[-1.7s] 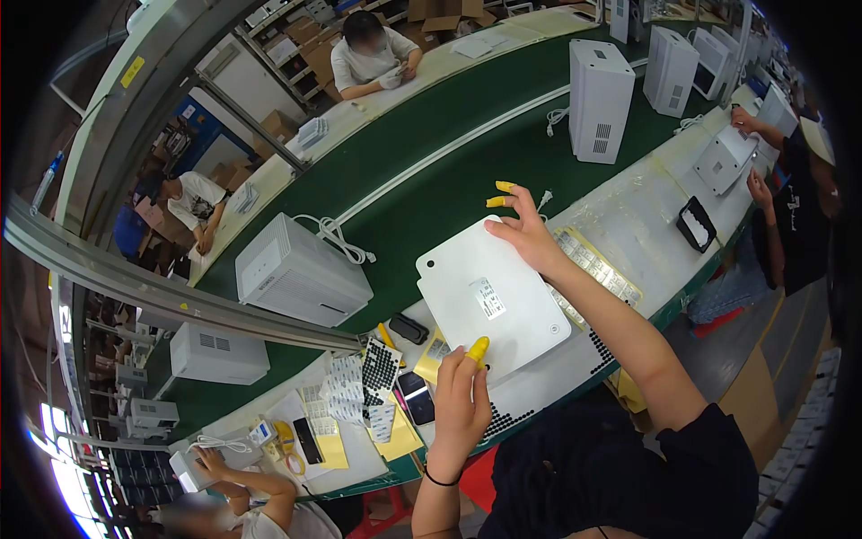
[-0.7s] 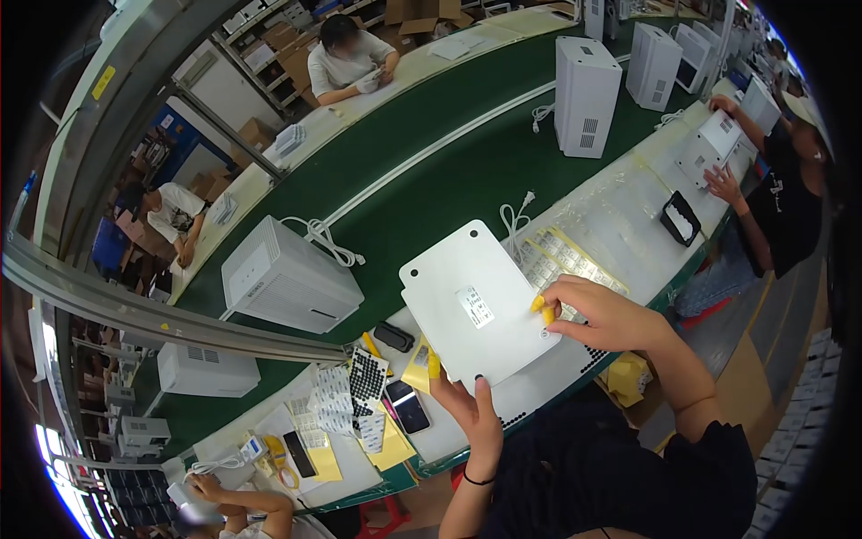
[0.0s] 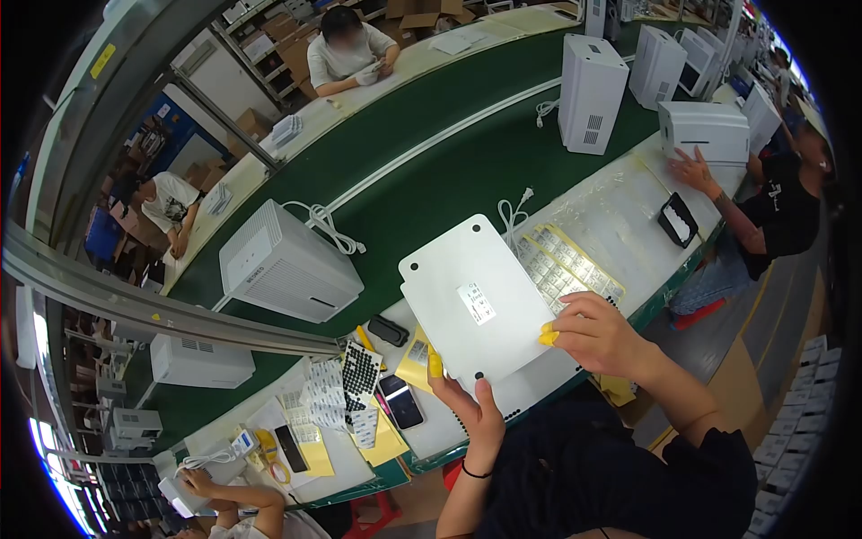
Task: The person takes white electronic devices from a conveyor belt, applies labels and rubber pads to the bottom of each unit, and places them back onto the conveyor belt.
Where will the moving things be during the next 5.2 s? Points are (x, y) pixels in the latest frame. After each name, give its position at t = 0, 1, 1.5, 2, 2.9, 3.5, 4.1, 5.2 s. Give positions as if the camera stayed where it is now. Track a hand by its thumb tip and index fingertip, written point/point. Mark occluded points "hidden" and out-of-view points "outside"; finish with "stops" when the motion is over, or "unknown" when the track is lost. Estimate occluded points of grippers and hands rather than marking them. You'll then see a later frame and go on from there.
white boxy appliance: (478, 302) (479, 305) (434, 243) (434, 161) (435, 138) stops
white boxy appliance: (290, 264) (290, 264) (290, 264) (290, 264) (300, 236) (296, 247) (355, 270) (473, 268)
black rubber pad: (548, 331) (456, 127) (456, 127) (456, 127) (456, 127) (456, 127) (456, 127) hidden
left hand: (483, 377)/(433, 359) (466, 391)/(418, 375) (431, 415)/(398, 407) (411, 369)/(388, 361) (317, 279)/(272, 286) (272, 263)/(257, 274) (326, 311)/(302, 294) (508, 339)/(431, 318)
right hand: (561, 344)/(554, 340) (492, 289)/(503, 239) (423, 175)/(436, 151) (455, 129)/(468, 109) (418, 198)/(417, 203) (353, 196)/(359, 203) (411, 209)/(405, 236) (461, 253)/(452, 271)

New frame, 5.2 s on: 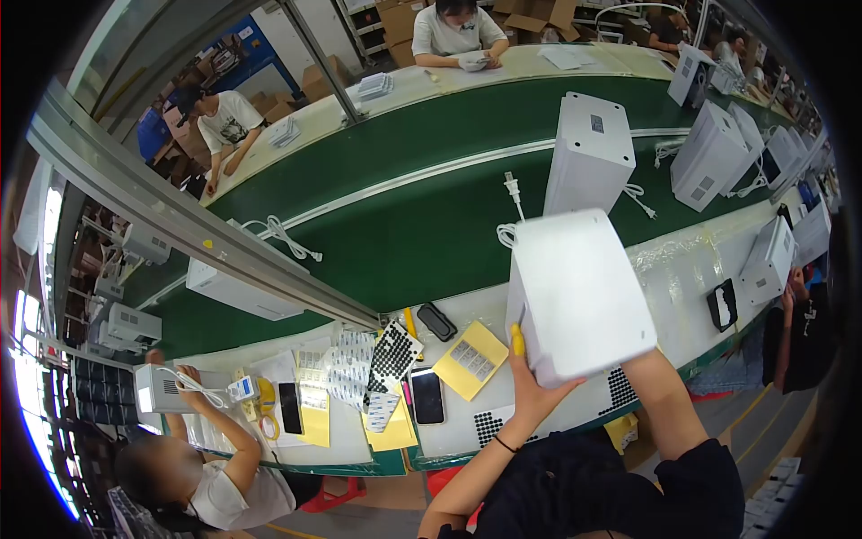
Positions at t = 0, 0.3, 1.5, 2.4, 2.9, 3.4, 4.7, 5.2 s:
white boxy appliance: (579, 296) (575, 328) stops
yellow sheet of silver labels: (470, 360) (470, 360) (493, 445) (569, 469) (586, 467) (593, 468) (556, 453) (558, 470)
left hand: (582, 373)/(517, 331) (563, 391)/(527, 354) (464, 467)/(460, 462) (545, 504)/(525, 471) (554, 485)/(537, 471) (568, 477)/(560, 461) (529, 447)/(529, 449) (539, 449)/(546, 430)
right hand: (556, 274)/(537, 287) (564, 292)/(546, 304) (691, 397)/(682, 367) (595, 469)/(616, 440) (617, 463)/(623, 441) (612, 458)/(614, 446) (588, 428)/(583, 420) (562, 448)/(567, 445)

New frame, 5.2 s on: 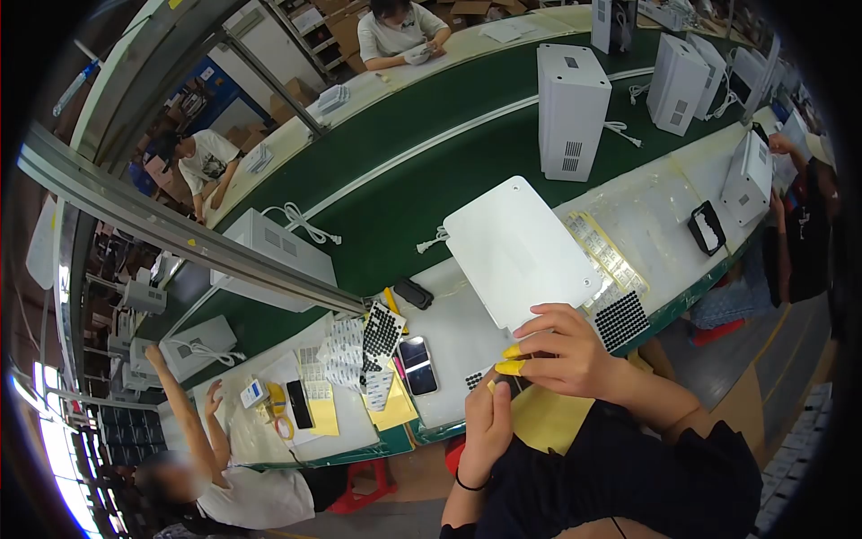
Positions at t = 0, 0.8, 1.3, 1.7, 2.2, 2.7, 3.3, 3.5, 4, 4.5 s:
yellow sheet of silver labels: (539, 407) (533, 402) (552, 367) (563, 351) (564, 346) (565, 345) (566, 345) (567, 345) hidden hidden
silver label: hidden hidden (601, 279) (528, 255) (522, 260) (520, 260) stops
left hand: (504, 381)/(511, 361) (488, 376)/(503, 354) (529, 373)/(530, 357) (553, 368)/(559, 354) stops
right hand: (525, 374)/(527, 369) (517, 372)/(519, 368) (567, 282)/(574, 270) (527, 240)/(514, 197) (515, 243)/(505, 194) (516, 246)/(505, 199) (515, 245)/(504, 201) (516, 243)/(504, 203) (517, 245)/(507, 221) (520, 254)/(513, 239)

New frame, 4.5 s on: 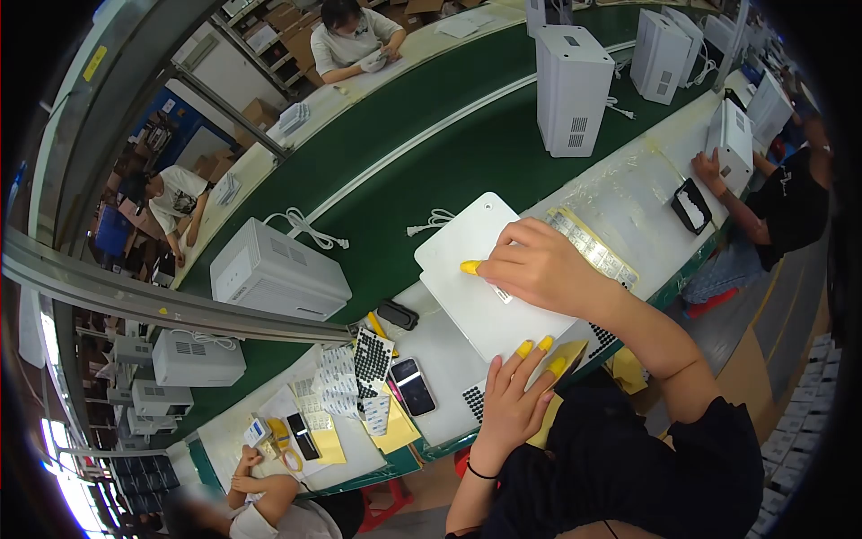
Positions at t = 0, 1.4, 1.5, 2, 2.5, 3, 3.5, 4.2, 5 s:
black rubber pad: hidden hidden hidden hidden hidden (546, 200) (480, 203) stops
black rubber pad: hidden hidden hidden hidden hidden (475, 380) (476, 381) (429, 355) (428, 250)
right hand: (496, 283)/(487, 270) (599, 323)/(594, 315) (598, 322)/(592, 314) (596, 319)/(596, 316) (598, 320)/(598, 316) (545, 209)/(551, 203) (489, 204)/(492, 195) (503, 205)/(507, 191) (483, 204)/(492, 184)

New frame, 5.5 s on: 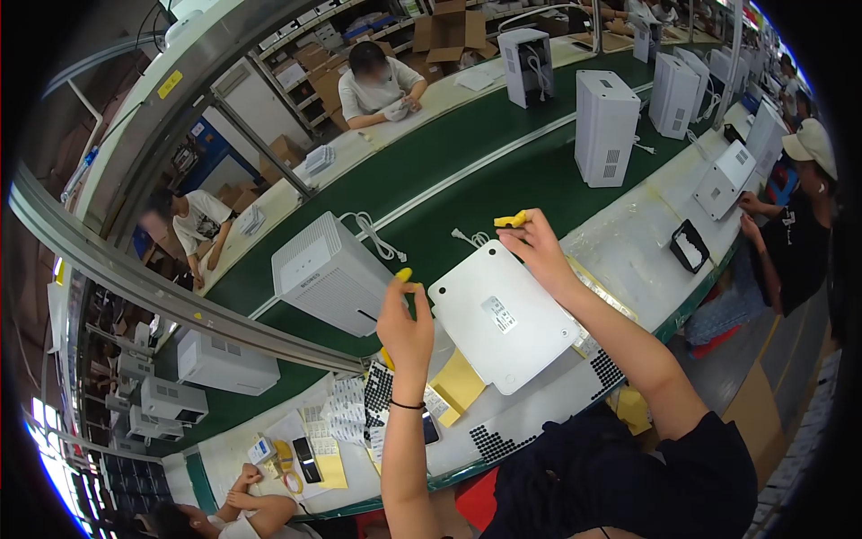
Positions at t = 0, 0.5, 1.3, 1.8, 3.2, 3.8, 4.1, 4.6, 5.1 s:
white boxy appliance: (504, 317) (504, 317) (504, 317) (509, 315) (506, 309) (504, 312) (509, 309) (493, 256) (510, 172)
black rubber pad: (509, 226) (573, 283) (566, 321) (561, 331) (538, 368) (527, 167) stops
black rubber pad: hidden hidden (430, 362) (500, 381) (511, 378) (512, 378) (500, 390) (477, 168) (477, 168)
left hand: (424, 292)/(410, 279) (445, 288)/(423, 267) (450, 361)/(421, 350) (501, 385)/(490, 378) (517, 389)/(503, 388) (509, 383)/(472, 377) (517, 370)/(471, 357) (493, 411)/(445, 411) (508, 410)/(481, 403)
right hand: (503, 239)/(512, 224) (573, 292)/(575, 279) (571, 336)/(576, 326) (566, 332)/(569, 296) (561, 337)/(556, 295) (562, 311)/(551, 282) (531, 289)/(517, 260) (492, 185)/(477, 183) (523, 131)/(523, 118)

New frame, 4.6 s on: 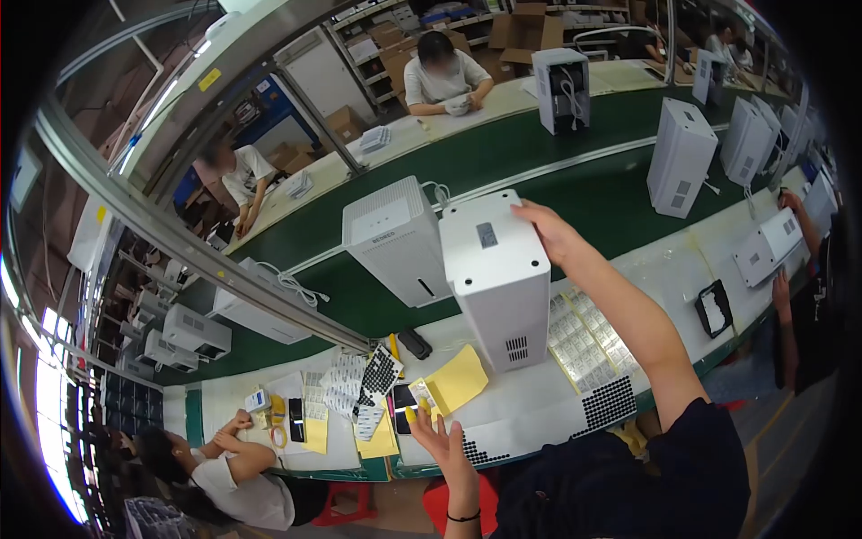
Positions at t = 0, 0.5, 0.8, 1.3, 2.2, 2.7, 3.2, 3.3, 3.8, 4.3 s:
white boxy appliance: (496, 279) (539, 196) (548, 188) (568, 183) stops
white boxy appliance: (397, 241) (397, 241) (397, 241) (422, 230) (515, 301) (508, 298) (552, 346) (560, 345) (557, 339) (541, 346)
yellow sheet of silver labels: (448, 381) (448, 381) (448, 381) (448, 381) (448, 381) (448, 381) (448, 381) (448, 381) (450, 384) (468, 418)
left hand: (454, 423)/(414, 410) (475, 425)/(454, 412) (422, 311)/(396, 312) (393, 227)/(365, 235) (495, 307)/(487, 303) (538, 345)/(466, 336) (561, 407)/(522, 381) (546, 414)/(508, 381) (435, 408)/(423, 422) (439, 449)/(432, 444)
right hand: (511, 209)/(500, 203) (562, 156)/(567, 142) (581, 162)/(587, 156) (598, 238)/(597, 233) (554, 295)/(547, 307) (532, 277)/(520, 285) (551, 295)/(543, 298) (560, 302)/(553, 303) (597, 325)/(594, 321) (559, 386)/(563, 373)

